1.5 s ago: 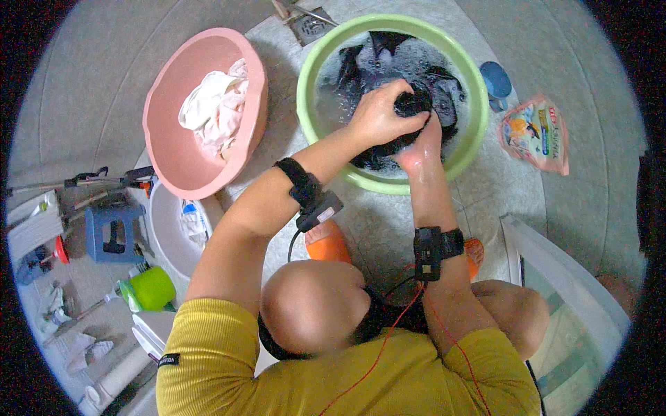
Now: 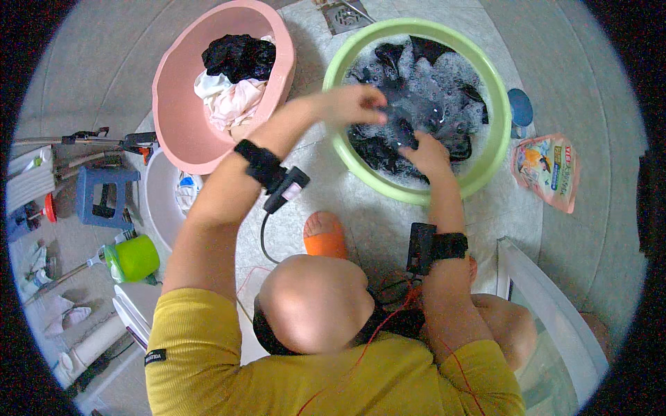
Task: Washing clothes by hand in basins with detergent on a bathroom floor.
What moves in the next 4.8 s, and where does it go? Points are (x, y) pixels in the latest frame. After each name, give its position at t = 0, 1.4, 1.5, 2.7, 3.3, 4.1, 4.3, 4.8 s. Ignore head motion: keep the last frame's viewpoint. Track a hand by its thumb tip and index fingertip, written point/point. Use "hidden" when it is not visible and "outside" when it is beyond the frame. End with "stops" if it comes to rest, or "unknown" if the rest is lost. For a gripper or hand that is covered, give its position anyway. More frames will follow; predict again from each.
black drawstring pants: (411, 112) (415, 123) (423, 123) (420, 98) (425, 105) (432, 109) (413, 101) (424, 104)
left hand: (376, 118)/(377, 100) (362, 134)/(375, 113) (375, 137)/(385, 107) (357, 52)/(356, 43) (360, 79)/(354, 60) (376, 64)/(370, 61) (368, 49)/(353, 33) (397, 111)/(377, 106)
right hand: (400, 145)/(419, 121) (452, 110)/(440, 98) (463, 108)/(450, 91) (495, 111)/(493, 82) (486, 107)/(493, 95) (512, 110)/(513, 104) (492, 108)/(490, 105) (422, 119)/(422, 132)

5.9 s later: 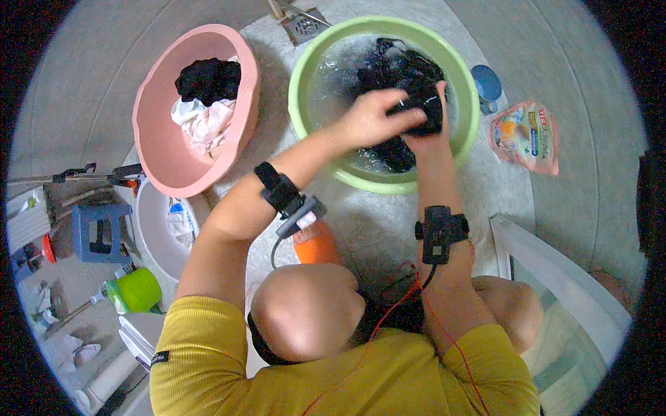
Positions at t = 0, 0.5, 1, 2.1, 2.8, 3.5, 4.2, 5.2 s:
black drawstring pants: (406, 96) (390, 108) (384, 114) (383, 110) (399, 102) (402, 115) (394, 102) (396, 112)
left hand: (424, 117)/(417, 111) (385, 70)/(367, 71) (437, 164)/(432, 151) (382, 102)/(382, 73) (423, 108)/(408, 98) (354, 119)/(357, 104) (442, 147)/(435, 128) (380, 79)/(371, 68)
right hand: (448, 83)/(414, 73) (411, 102)/(399, 100) (430, 121)/(409, 114) (406, 95)/(385, 110) (418, 95)/(403, 90) (447, 122)/(429, 108) (433, 103)/(412, 98) (430, 106)/(412, 104)

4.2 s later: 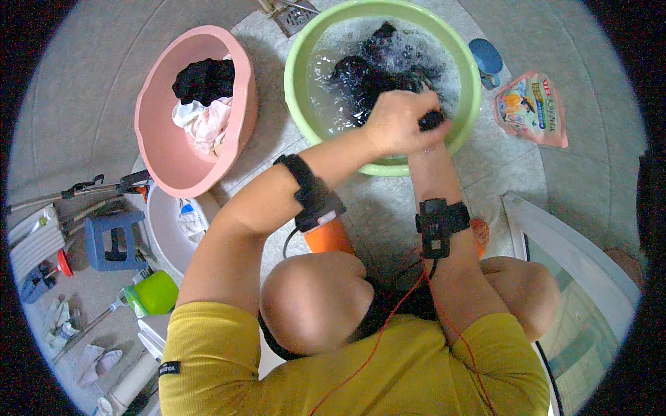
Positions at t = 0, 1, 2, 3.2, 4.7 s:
black drawstring pants: (387, 83) (392, 93) (384, 99) (400, 73) (396, 78)
left hand: (441, 124)/(431, 104) (371, 62)/(361, 52) (381, 66)/(367, 68) (367, 85)/(356, 47) (372, 70)/(361, 66)
right hand: (428, 80)/(405, 77) (426, 83)/(407, 83) (404, 85)/(387, 81) (430, 91)/(430, 91) (441, 90)/(421, 83)

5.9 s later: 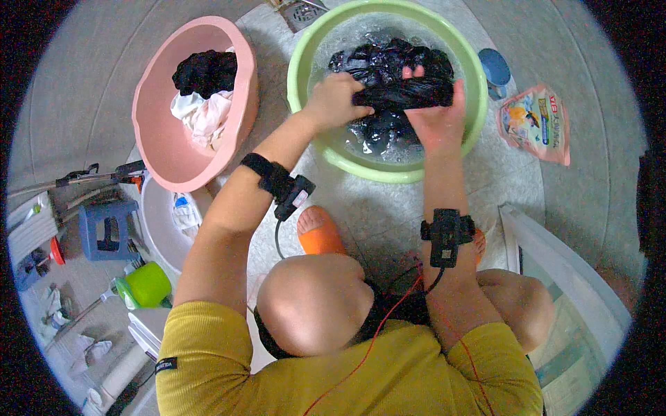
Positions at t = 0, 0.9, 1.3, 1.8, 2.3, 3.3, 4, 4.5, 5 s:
black drawstring pants: (398, 88) (398, 76) (403, 77) (413, 83) (404, 77) (414, 93) (419, 91) (417, 93) (410, 89)
left hand: (365, 108)/(362, 78) (380, 76)/(365, 68) (388, 101)/(384, 91) (410, 50)/(394, 47) (392, 116)/(388, 83) (397, 69)/(383, 67) (391, 97)/(391, 82) (387, 137)/(396, 105) (352, 109)/(360, 99)
right hand: (457, 78)/(435, 62) (435, 82)/(411, 87) (426, 87)/(402, 91) (398, 94)/(386, 90) (435, 79)/(423, 71) (419, 87)/(402, 78) (464, 85)/(445, 76) (476, 78)/(459, 66) (418, 96)/(398, 109)

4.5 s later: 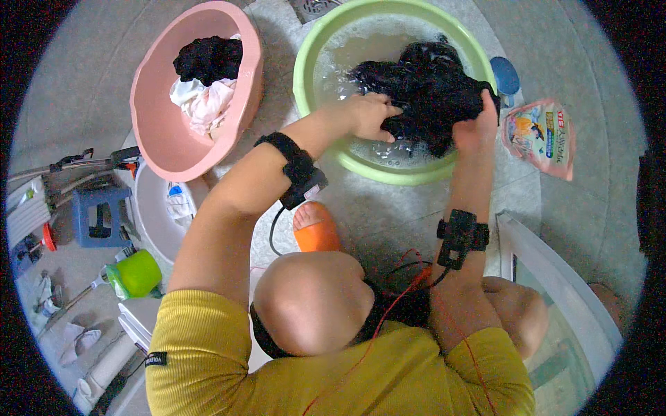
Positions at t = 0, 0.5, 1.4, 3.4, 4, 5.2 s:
black drawstring pants: (429, 96) (421, 90) (405, 72) (421, 93) (434, 85) (424, 85)
left hand: (394, 138)/(406, 106) (360, 106)/(368, 96) (445, 105)/(454, 81) (458, 62)/(457, 45) (386, 81)/(385, 75) (394, 110)/(392, 104)
right hand: (489, 87)/(473, 72) (429, 99)/(407, 109) (455, 77)/(435, 64) (431, 89)/(425, 75) (474, 91)/(446, 72) (428, 82)/(400, 80)

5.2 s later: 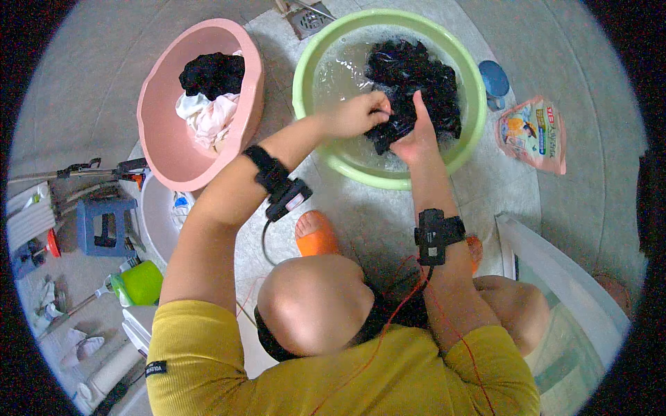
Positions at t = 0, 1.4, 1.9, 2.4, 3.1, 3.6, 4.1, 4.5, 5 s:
black drawstring pants: (414, 94) (463, 4) (404, 27) (400, 98) (385, 112) (385, 100) (374, 11) (380, 15) (378, 86)
left hand: (387, 118)/(385, 113) (431, 73)/(434, 28) (329, 32)/(331, 27) (347, 92)/(370, 63) (357, 126)/(361, 117) (367, 103)/(368, 90) unknown

